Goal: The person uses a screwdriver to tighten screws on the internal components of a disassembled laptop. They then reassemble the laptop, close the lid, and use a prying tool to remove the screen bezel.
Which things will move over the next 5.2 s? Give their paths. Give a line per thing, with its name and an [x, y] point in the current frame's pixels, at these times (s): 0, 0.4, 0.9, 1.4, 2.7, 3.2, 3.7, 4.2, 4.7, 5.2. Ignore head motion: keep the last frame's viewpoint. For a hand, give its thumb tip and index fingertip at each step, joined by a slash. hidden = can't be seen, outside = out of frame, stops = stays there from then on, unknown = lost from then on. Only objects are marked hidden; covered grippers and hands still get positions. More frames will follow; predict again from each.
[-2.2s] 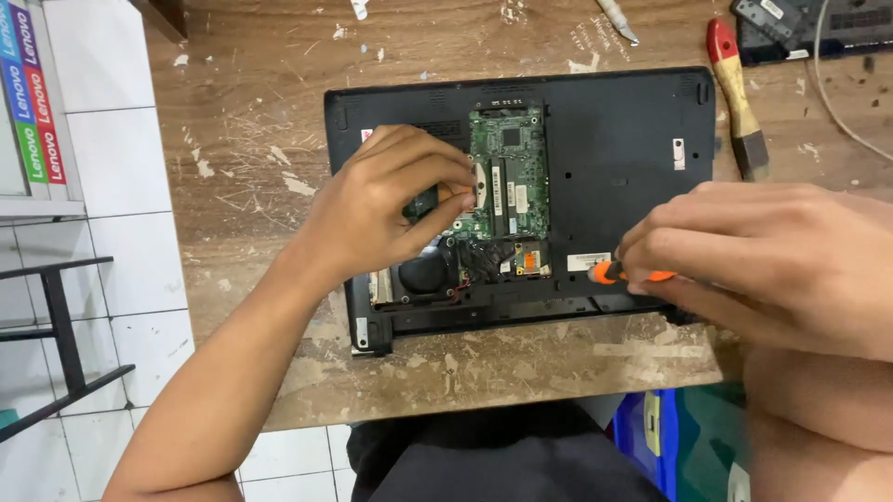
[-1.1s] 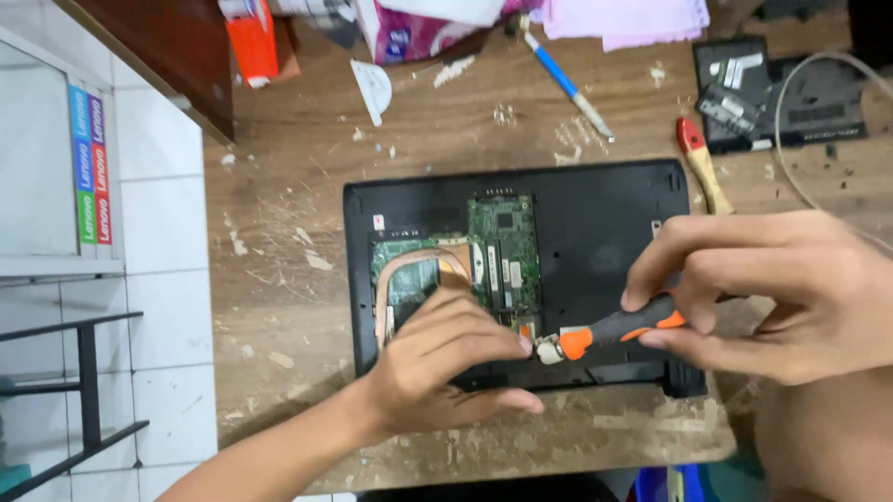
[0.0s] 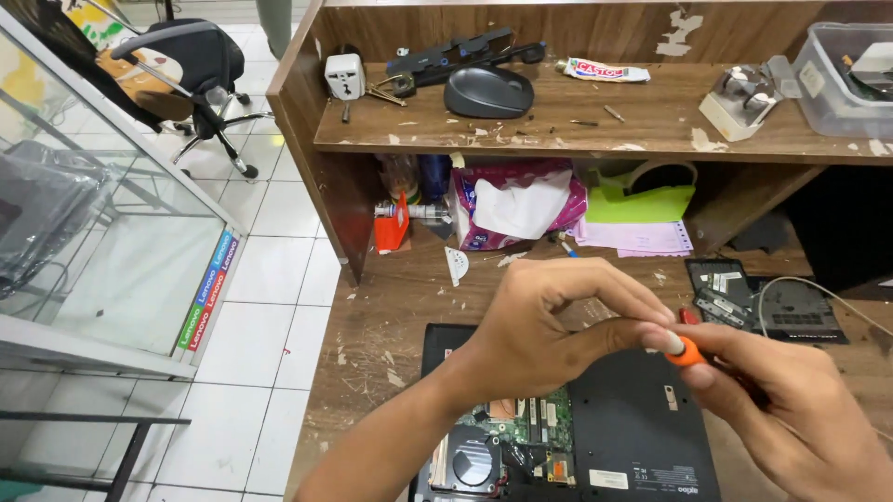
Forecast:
orange and black screwdriver: [694, 356] [735, 324] [711, 254] [679, 89] [704, 433] [776, 412] [867, 463] outside outside outside
left hand: [666, 341]/[663, 324] [557, 217]/[554, 220] [665, 257]/[659, 250] [614, 104]/[618, 105] [692, 411]/[692, 405] [562, 328]/[547, 283] [442, 382]/[454, 359] [555, 436]/[544, 433] outside/[566, 481] outside/[564, 496]
right hand: [691, 371]/[664, 340] [727, 327]/[696, 302] [670, 256]/[663, 273] [660, 107]/[663, 115] [698, 455]/[663, 412] [752, 432]/[739, 374] [820, 467]/[840, 423] outside/[769, 478] outside outside

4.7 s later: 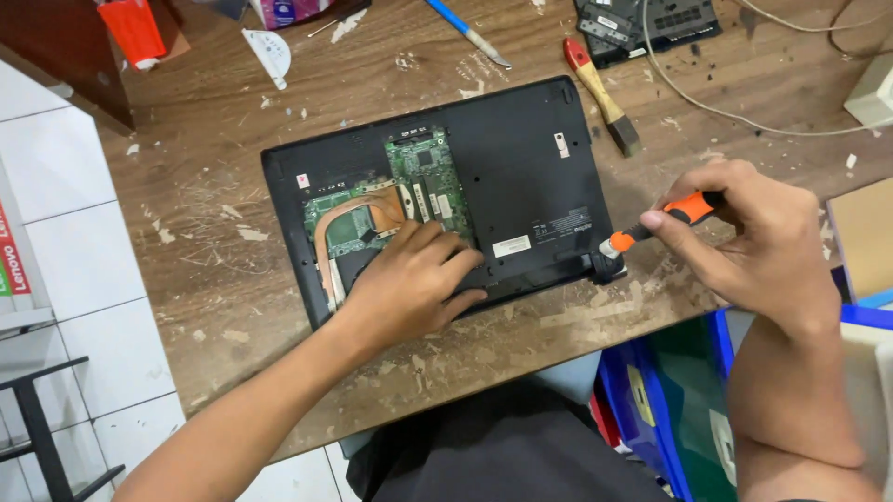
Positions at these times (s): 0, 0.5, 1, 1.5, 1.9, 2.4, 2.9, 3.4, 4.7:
orange and black screwdriver: [659, 222] [687, 255] [704, 250] [607, 270] [588, 271] [583, 276] [554, 276] stops
left hand: [481, 296]/[472, 261] [485, 292]/[471, 275] [484, 304]/[474, 274] [478, 316]/[466, 270] [461, 283]/[451, 266] [456, 279]/[452, 267] [555, 237]/[566, 231] [535, 213]/[573, 195] [539, 216]/[565, 204]
right hand: [645, 218]/[678, 203] [682, 252]/[702, 248] [698, 248]/[729, 239] [603, 274]/[623, 263] [588, 279]/[600, 268] [556, 287]/[614, 282] [549, 290]/[568, 254] [552, 278]/[583, 263] [554, 287]/[577, 258]

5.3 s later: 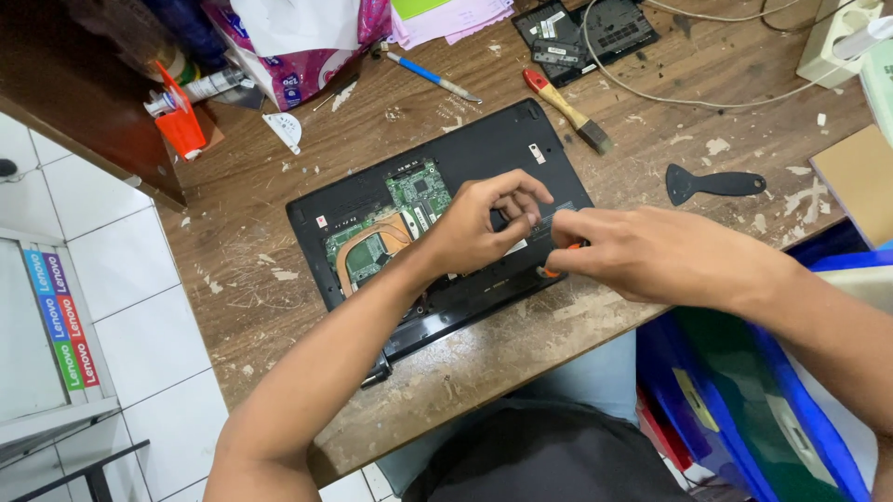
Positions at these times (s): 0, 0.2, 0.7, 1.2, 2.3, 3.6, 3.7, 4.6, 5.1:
orange and black screwdriver: [558, 262] [556, 264] [564, 266] [623, 225] [591, 233] [504, 304] [478, 311] [451, 312] [443, 318]
left hand: [533, 216]/[549, 205] [537, 216]/[549, 207] [535, 219]/[554, 209] [551, 237]/[561, 222] [539, 220]/[552, 221] [505, 178]/[526, 191] [498, 174]/[524, 190] [487, 166]/[519, 186] [483, 164]/[516, 184]
right hand: [613, 257]/[577, 267] [560, 276]/[591, 256] [589, 272]/[574, 263] [632, 225]/[638, 214] [592, 238]/[608, 238] [511, 313]/[519, 291] [481, 322]/[486, 303] [440, 328]/[481, 310] [471, 308]/[464, 309]

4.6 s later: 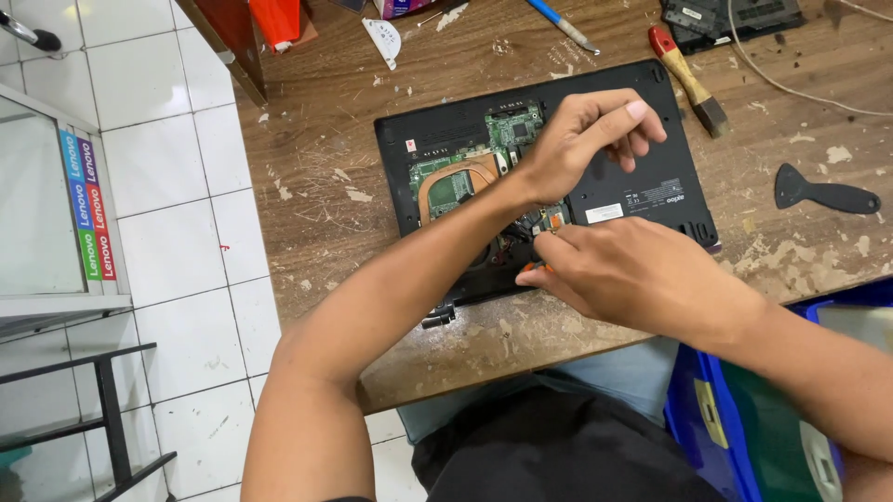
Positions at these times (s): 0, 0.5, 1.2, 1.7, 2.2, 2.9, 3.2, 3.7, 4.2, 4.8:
orange and black screwdriver: [541, 266] [523, 273] [532, 269] [514, 254] [517, 241] [537, 243] [536, 239] [539, 243] [541, 237] [519, 237]
left hand: [640, 109]/[660, 142] [637, 106]/[658, 138] [516, 264]/[562, 226] [536, 283]/[540, 265] [555, 305]/[554, 275] [558, 276]/[536, 245] [574, 285]/[556, 271] [584, 286]/[557, 273] [576, 292]/[552, 266] [542, 318]/[531, 267]
right hand: [526, 282]/[575, 271] [556, 269]/[549, 268] [525, 290]/[553, 248] [524, 286]/[541, 246] [588, 254]/[538, 262] [553, 274]/[543, 244] [555, 277]/[549, 248] [539, 290]/[550, 251] [537, 279]/[547, 251] [569, 257]/[537, 268]

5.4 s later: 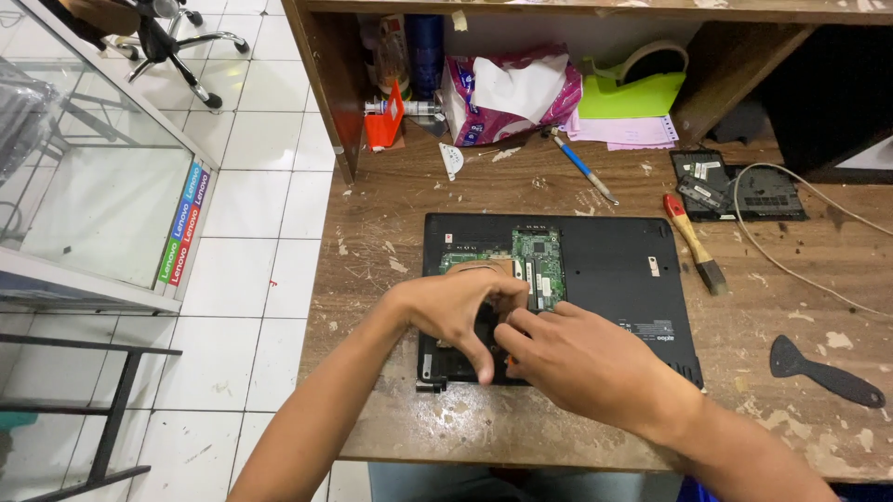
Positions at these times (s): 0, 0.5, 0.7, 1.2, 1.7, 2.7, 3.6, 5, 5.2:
orange and black screwdriver: [511, 357] [511, 360] [518, 353] [586, 260] [576, 241] [535, 274] [462, 354] [433, 334] [431, 342]
left hand: [493, 386]/[502, 323] [475, 253]/[479, 281] [480, 264]/[468, 285] [502, 289]/[499, 280] [509, 285]/[495, 277] [481, 276]/[478, 260] [438, 249]/[498, 269] [446, 363]/[474, 356] [450, 379]/[461, 369]
right hand: [511, 368]/[518, 353] [513, 374]/[517, 356] [550, 364]/[526, 370] [591, 267]/[597, 250] [580, 235]/[597, 229] [529, 275]/[546, 268] [471, 353]/[476, 354] [456, 358]/[450, 360] [448, 368]/[433, 373]

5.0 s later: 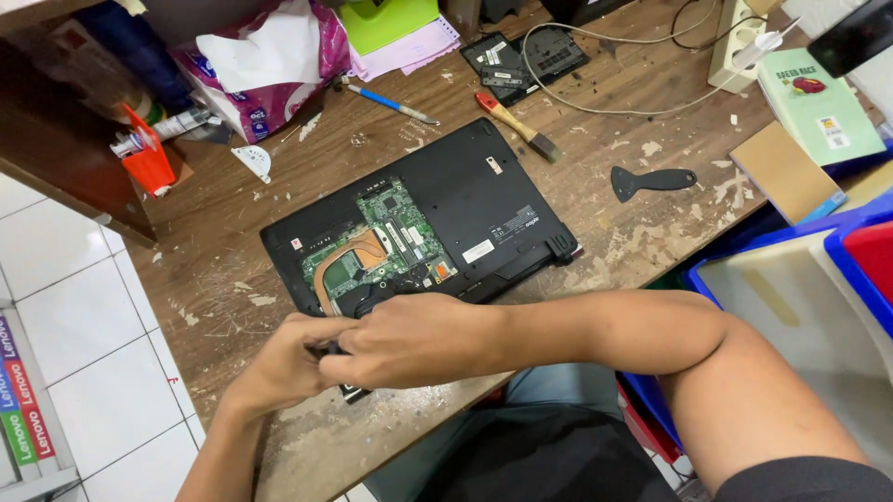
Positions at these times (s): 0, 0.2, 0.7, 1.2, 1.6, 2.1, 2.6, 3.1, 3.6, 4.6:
orange and black screwdriver: [326, 347] [330, 355] [341, 338] [342, 338] [354, 329] [356, 351] [358, 348] [347, 361] [344, 358] [380, 167]
left hand: [361, 362]/[381, 340] [375, 372]/[377, 358] [382, 341]/[368, 335] [387, 355]/[386, 320] [391, 355]/[389, 322] [405, 381]/[392, 344] [411, 391]/[393, 357] [386, 367]/[374, 352] [380, 364]/[371, 353] [336, 209]/[347, 198]
right hand: [363, 354]/[357, 360] [361, 367]/[348, 383] [378, 385]/[353, 368] [361, 367]/[362, 354] [364, 376]/[371, 353] [376, 367]/[362, 358] [386, 355]/[363, 358] [386, 369]/[361, 377] [389, 356]/[364, 373] [385, 169]/[374, 154]

